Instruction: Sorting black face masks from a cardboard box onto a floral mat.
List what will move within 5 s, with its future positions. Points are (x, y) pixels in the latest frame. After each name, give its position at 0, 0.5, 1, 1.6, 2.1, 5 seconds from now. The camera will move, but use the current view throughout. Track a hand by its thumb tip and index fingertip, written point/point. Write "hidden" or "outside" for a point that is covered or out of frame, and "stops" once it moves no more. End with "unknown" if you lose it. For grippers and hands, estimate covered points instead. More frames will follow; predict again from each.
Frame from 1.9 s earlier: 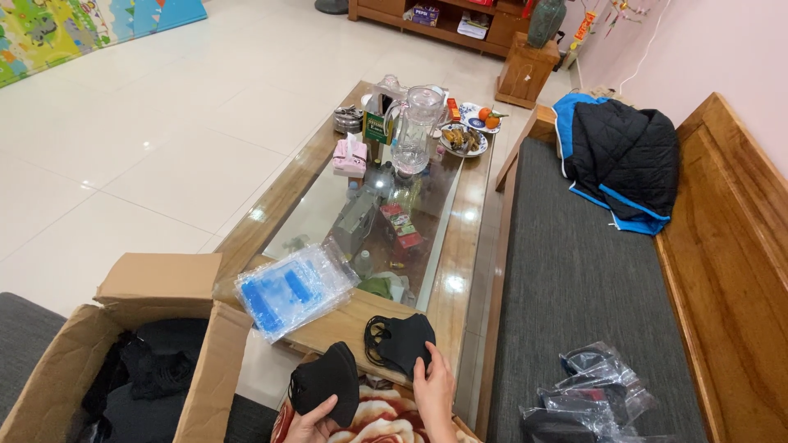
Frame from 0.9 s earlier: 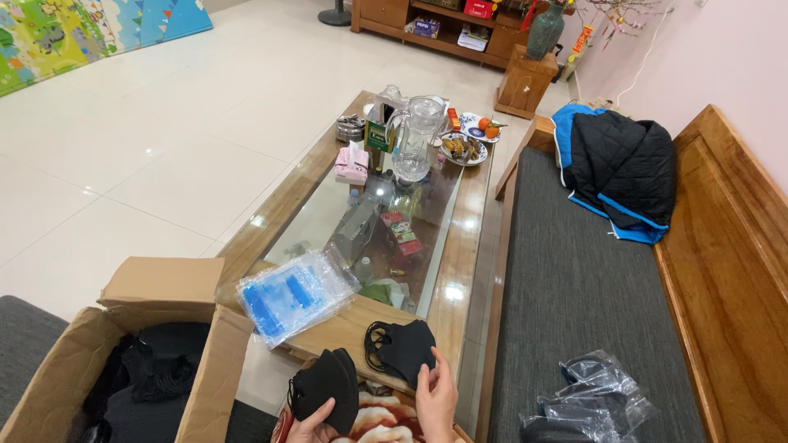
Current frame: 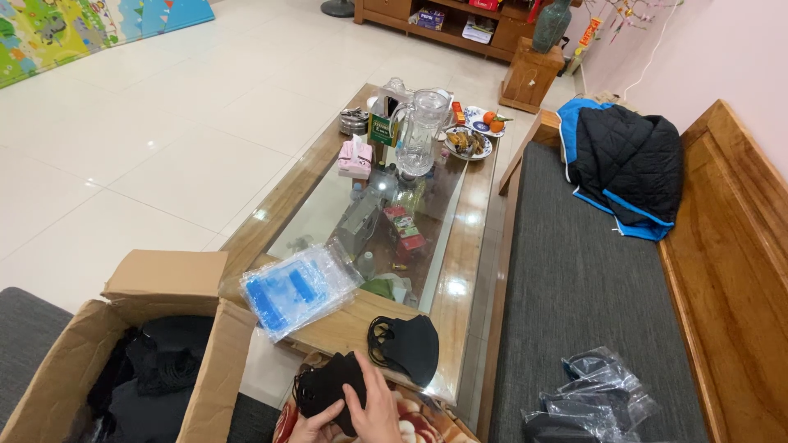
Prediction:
stack of black face masks: (330, 388) (330, 392) (330, 388) (325, 391) (331, 385) (355, 392)
black face mask: hidden hidden hidden (336, 377) (402, 342) (408, 339)
right hand: (348, 389)/(357, 354) (348, 381)/(345, 359) (343, 391)/(344, 380) (359, 391)/(357, 381) (422, 362)/(420, 358) (382, 391)/(388, 362)

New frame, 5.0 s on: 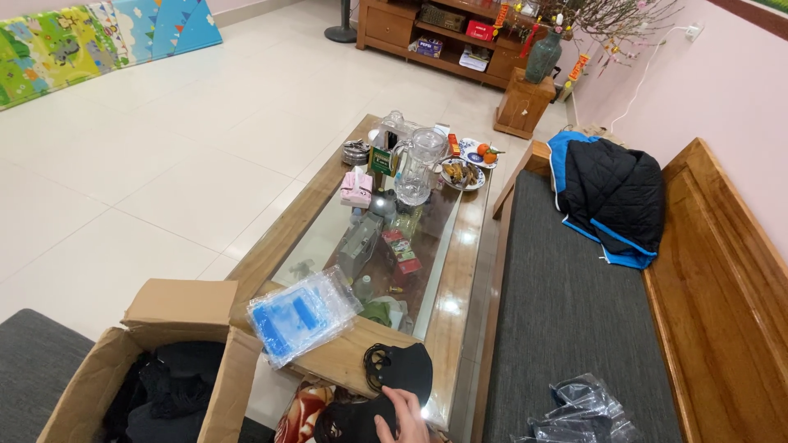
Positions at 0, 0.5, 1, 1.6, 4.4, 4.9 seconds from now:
stack of black face masks: (353, 421) (359, 420) (350, 434) (331, 424) (354, 421) (351, 429)
right hand: (379, 420)/(385, 391) (382, 414)/(388, 382) (377, 424)/(380, 411) (406, 394)/(409, 396) (382, 417)/(383, 394) (377, 421)/(380, 420)

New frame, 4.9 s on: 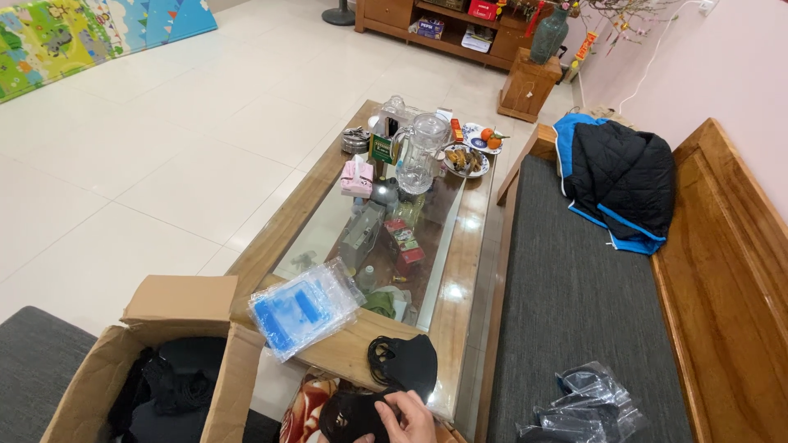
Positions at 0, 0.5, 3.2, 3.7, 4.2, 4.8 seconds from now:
stack of black face masks: (355, 417) (346, 420) (356, 413) (353, 415) (342, 418) (335, 420)
right hand: (380, 409)/(382, 408) (377, 430)/(376, 417) (382, 403)/(384, 380) (378, 408)/(380, 390) (372, 421)/(373, 413) (386, 411)/(384, 403)

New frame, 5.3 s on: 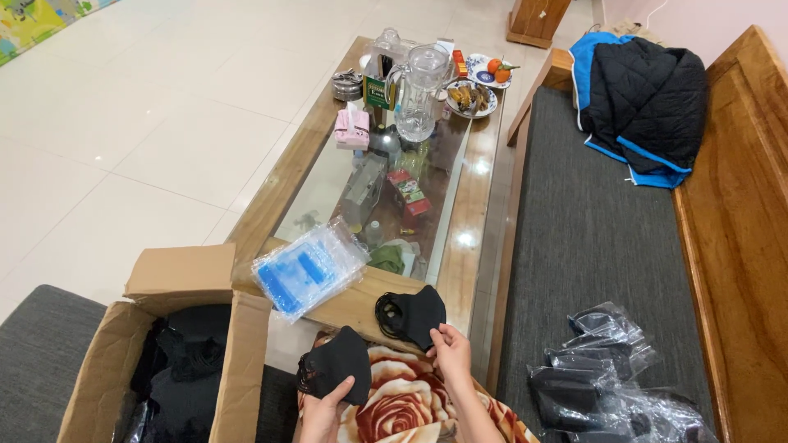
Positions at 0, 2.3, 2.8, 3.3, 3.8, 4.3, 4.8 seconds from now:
stack of black face masks: (337, 367) (358, 359) (360, 370) (349, 362) (333, 363) (338, 364) (342, 365)
black face mask: hidden hidden hidden (360, 352) (392, 318) (412, 316) (410, 318)
right hand: (434, 333)/(437, 326) (388, 361)/(391, 333) (389, 358)/(390, 351) (379, 380)/(377, 368) (410, 338)/(409, 334) (433, 334)/(441, 320) (431, 336)/(438, 319)

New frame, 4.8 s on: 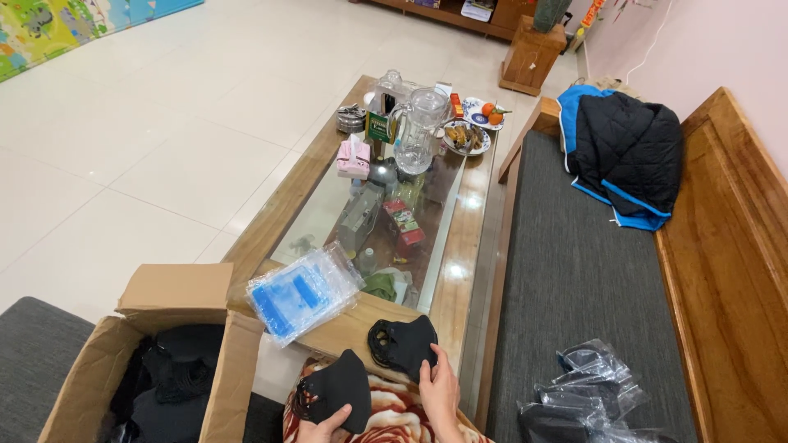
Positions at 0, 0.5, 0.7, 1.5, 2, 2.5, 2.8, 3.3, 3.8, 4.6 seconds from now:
stack of black face masks: (335, 393) (343, 390) (343, 390) (356, 391) (358, 402) (348, 399) (344, 394) (332, 391) (338, 391) (343, 390)
black face mask: hidden hidden hidden hidden hidden hidden (356, 385) (407, 337) stops
left hand: (346, 407)/(336, 390) (352, 409)/(343, 387) (353, 409)/(346, 384) (364, 415)/(354, 384) (365, 418)/(357, 386) (362, 414)/(353, 386) (364, 413)/(359, 396) (341, 411)/(336, 398) (346, 411)/(340, 398) (352, 411)/(350, 400)
right hand: (427, 364)/(433, 347) (424, 362)/(432, 344) (425, 362)/(433, 345) (379, 396)/(383, 364) (381, 389)/(380, 372) (373, 402)/(377, 386) (376, 402)/(378, 394) (420, 357)/(424, 351) (429, 358)/(438, 343) (422, 360)/(434, 343)

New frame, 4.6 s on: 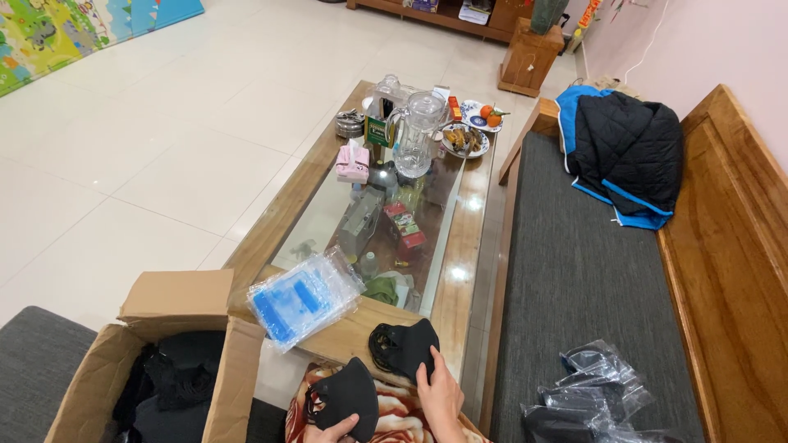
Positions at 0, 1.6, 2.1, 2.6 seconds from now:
stack of black face masks: (343, 399) (362, 407) (359, 415) (348, 404)
right hand: (423, 366)/(434, 349) (383, 403)/(386, 371) (384, 398)/(387, 397) (376, 416)/(378, 393)

